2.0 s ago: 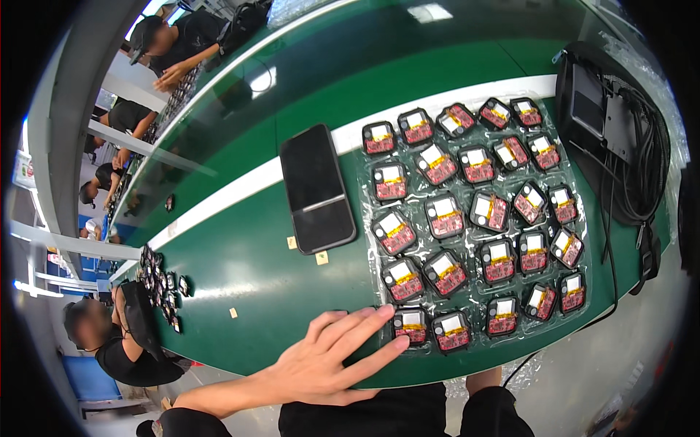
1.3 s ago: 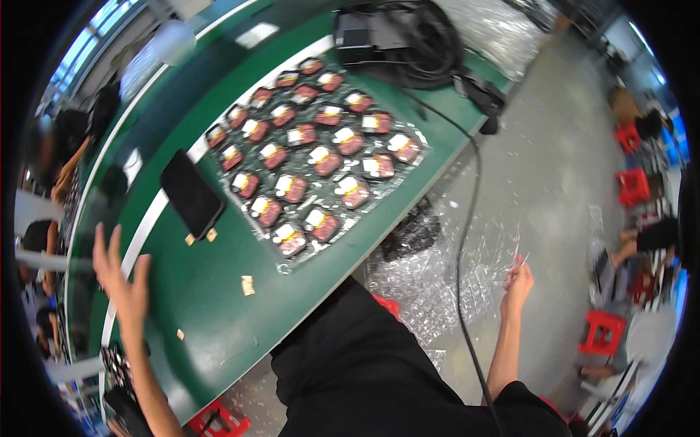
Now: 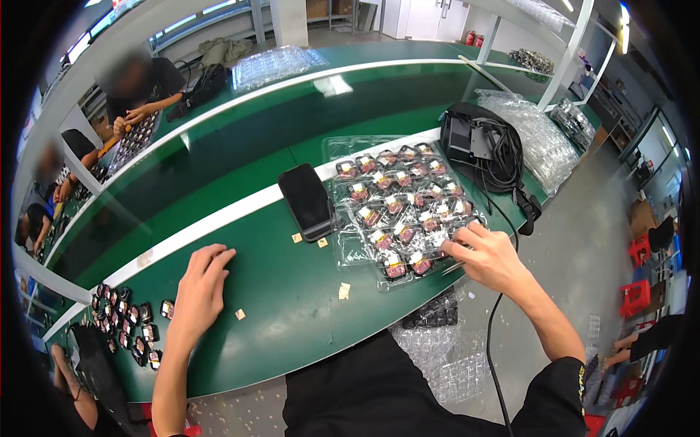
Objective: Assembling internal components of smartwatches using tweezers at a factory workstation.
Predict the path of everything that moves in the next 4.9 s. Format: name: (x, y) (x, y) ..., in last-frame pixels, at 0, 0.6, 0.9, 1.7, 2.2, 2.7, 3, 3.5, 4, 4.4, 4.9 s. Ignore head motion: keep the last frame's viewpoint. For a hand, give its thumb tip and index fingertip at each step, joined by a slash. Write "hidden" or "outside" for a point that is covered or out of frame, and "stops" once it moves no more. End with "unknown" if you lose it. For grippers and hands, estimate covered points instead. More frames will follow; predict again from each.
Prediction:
metal tweezers: hidden hidden hidden (307, 295) (308, 304) (302, 306) (299, 306) (298, 310) (298, 311) (299, 313) (304, 309)
open black smartwatch case: hidden hidden (252, 293) (264, 295) (279, 313) (278, 313) (279, 313) (275, 318) (274, 318) (274, 321) (276, 314)
left hand: (221, 274)/(227, 252) (260, 295)/(271, 275) (261, 319)/(256, 277) (267, 317)/(258, 279) (281, 337)/(275, 298) (281, 340)/(273, 298) (282, 339)/(272, 298) (275, 344)/(270, 305) (275, 343)/(270, 305) (276, 345)/(271, 309) (277, 336)/(273, 299)
right hand: (461, 258)/(445, 247) (506, 244)/(502, 228) (526, 307)/(518, 315) (305, 298)/(299, 290) (309, 307)/(302, 300) (315, 309)/(301, 298) (315, 312)/(297, 296) (314, 312)/(301, 302) stops

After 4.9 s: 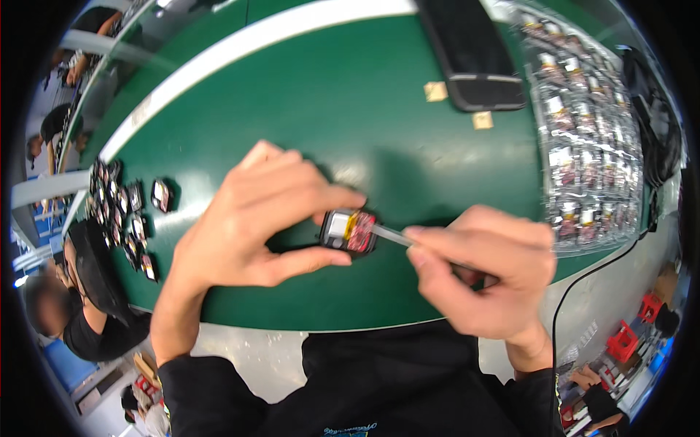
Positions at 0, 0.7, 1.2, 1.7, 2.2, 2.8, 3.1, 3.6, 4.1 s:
metal tweezers: (410, 243) (368, 277) (391, 277) (400, 264) (407, 257) (404, 259) (404, 258) (444, 248) (431, 250)
open black smartwatch case: (349, 231) (603, 125) (607, 129) stops
open black smartwatch case: hidden hidden hidden (163, 261) (163, 261) (163, 261) (163, 261) (317, 229) (356, 241)
open black smartwatch case: (162, 196) (162, 196) (162, 196) (162, 196) (162, 196) (190, 184) (195, 179) stops
bunch of black smartwatch cases: (118, 210) (118, 210) (118, 210) (118, 210) (140, 209) (160, 207) (158, 193) stops
left hand: (339, 264)/(349, 200) (592, 135)/(606, 120) (232, 45)/(243, 22) (115, 170)/(94, 169) (138, 170)/(123, 150) (163, 161)/(149, 120) (194, 300)/(157, 293) (309, 267)/(302, 212) (345, 276)/(346, 210)
right hand: (424, 252)/(416, 235) (371, 286)/(365, 273) (386, 283)/(382, 270) (393, 267)/(387, 250) (398, 260)/(393, 243) (398, 263)/(391, 245) (397, 259)/(390, 241) (429, 243)/(426, 225) (422, 247)/(416, 229)

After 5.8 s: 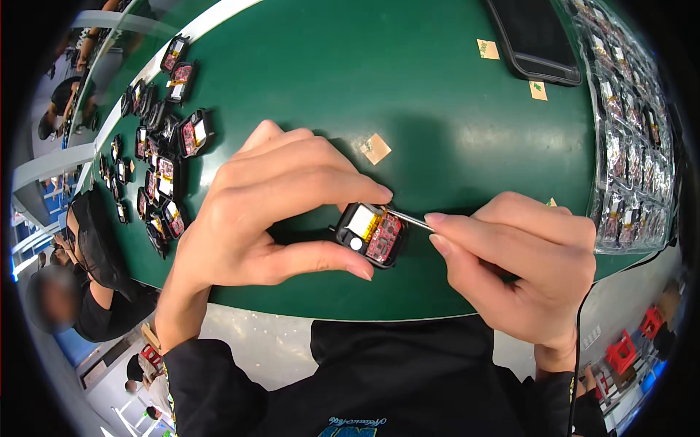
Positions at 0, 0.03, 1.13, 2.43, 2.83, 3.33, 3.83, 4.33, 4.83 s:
metal tweezers: (424, 225) (425, 226) (434, 301) (481, 274) (493, 254) (469, 232) (447, 211) (444, 219) (442, 224)
open black smartwatch case: (372, 233) (372, 233) (595, 101) (618, 93) stops
open black smartwatch case: hidden hidden hidden (378, 153) (385, 173) (400, 221) (399, 214) (391, 224) (390, 229)
left hand: (359, 288)/(367, 195) (360, 288)/(367, 195) (571, 128)/(596, 76) (375, 208)/(366, 96) (362, 222)/(383, 141) (378, 276)/(400, 180) (384, 274)/(393, 173) (365, 285)/(382, 179) (370, 289)/(387, 192)
right hand: (452, 234)/(438, 218) (452, 234)/(437, 218) (428, 310)/(416, 296) (462, 275)/(462, 250) (481, 253)/(481, 228) (473, 233)/(462, 212) (474, 232)/(467, 203) (473, 232)/(462, 211) (468, 233)/(457, 217)

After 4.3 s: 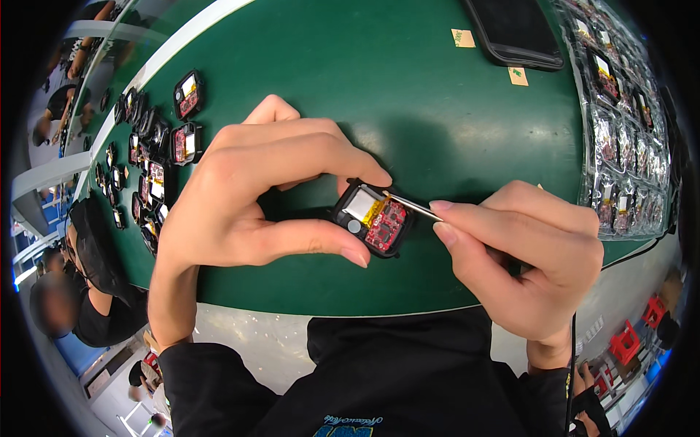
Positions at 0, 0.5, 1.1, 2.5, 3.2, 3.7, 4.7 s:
metal tweezers: (427, 212) (424, 217) (422, 221) (447, 294) (463, 270) (478, 262) (466, 222)
open black smartwatch case: (373, 219) (372, 224) (370, 227) (626, 90) stops
open black smartwatch case: hidden hidden hidden hidden (149, 37) (359, 128) (388, 207)
left hand: (349, 281)/(363, 175) (355, 284)/(368, 187) (356, 287)/(365, 193) (555, 21)/(587, 24) (154, 50)/(150, 31) (351, 188)/(342, 50) (371, 252)/(380, 171)
right hand: (458, 224)/(443, 202) (453, 226)/(439, 209) (451, 230)/(435, 213) (430, 303)/(419, 288) (442, 274)/(433, 258) (459, 264)/(454, 240) (466, 224)/(461, 204)

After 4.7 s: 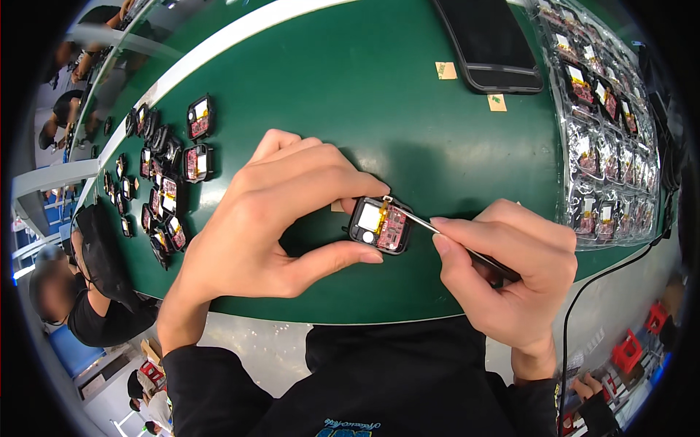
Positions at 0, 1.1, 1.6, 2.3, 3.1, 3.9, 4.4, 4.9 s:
metal tweezers: (448, 238) (413, 231) (414, 238) (411, 263) (443, 280) (453, 270) (464, 240) (450, 236)
open black smartwatch case: (380, 225) (365, 237) (365, 242) (361, 222) (595, 56) stops
open black smartwatch case: (200, 118) (200, 118) (200, 118) (200, 118) (200, 118) (200, 118) (382, 216) (380, 222)
left hand: (364, 265)/(372, 193) (346, 288)/(359, 203) (351, 292)/(361, 212) (346, 255)/(363, 190) (424, 51)/(454, 7) (366, 216)/(353, 126) (362, 255)/(378, 183) (363, 271)/(375, 188)
right hand: (449, 239)/(443, 222) (442, 243)/(428, 224) (437, 247)/(423, 228) (429, 276)/(423, 262) (425, 284)/(419, 269) (435, 269)/(430, 249) (455, 237)/(454, 215) (446, 236)/(438, 211)

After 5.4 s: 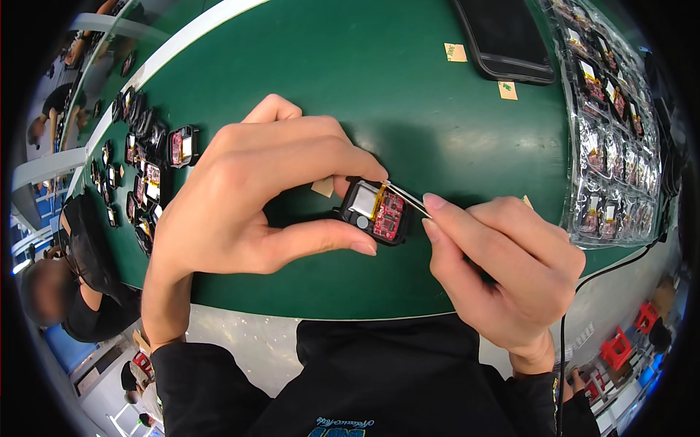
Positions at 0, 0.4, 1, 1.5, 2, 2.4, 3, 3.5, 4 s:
metal tweezers: (418, 204) (419, 218) (433, 233) (420, 227) (410, 228) (418, 242) (412, 286) (426, 277) (444, 273)
open black smartwatch case: (375, 211) (365, 223) (364, 227) (363, 227) (360, 230) (358, 213) (590, 55) (580, 46) (580, 46)
open black smartwatch case: (128, 63) (128, 63) (128, 63) (128, 63) (128, 63) (128, 63) (128, 63) (128, 63) outside
left hand: (358, 264)/(368, 174) (341, 282)/(360, 185) (343, 282)/(357, 200) (342, 283)/(354, 199) (343, 278)/(352, 203) (343, 255)/(363, 180) (605, 81)/(616, 49) outside (257, 36)/outside
right hand: (445, 226)/(433, 200) (448, 234)/(436, 213) (443, 237)/(431, 214) (443, 236)/(429, 216) (440, 243)/(425, 223) (442, 256)/(443, 240) (406, 295)/(397, 276) (414, 286)/(406, 267) (427, 276)/(424, 255)

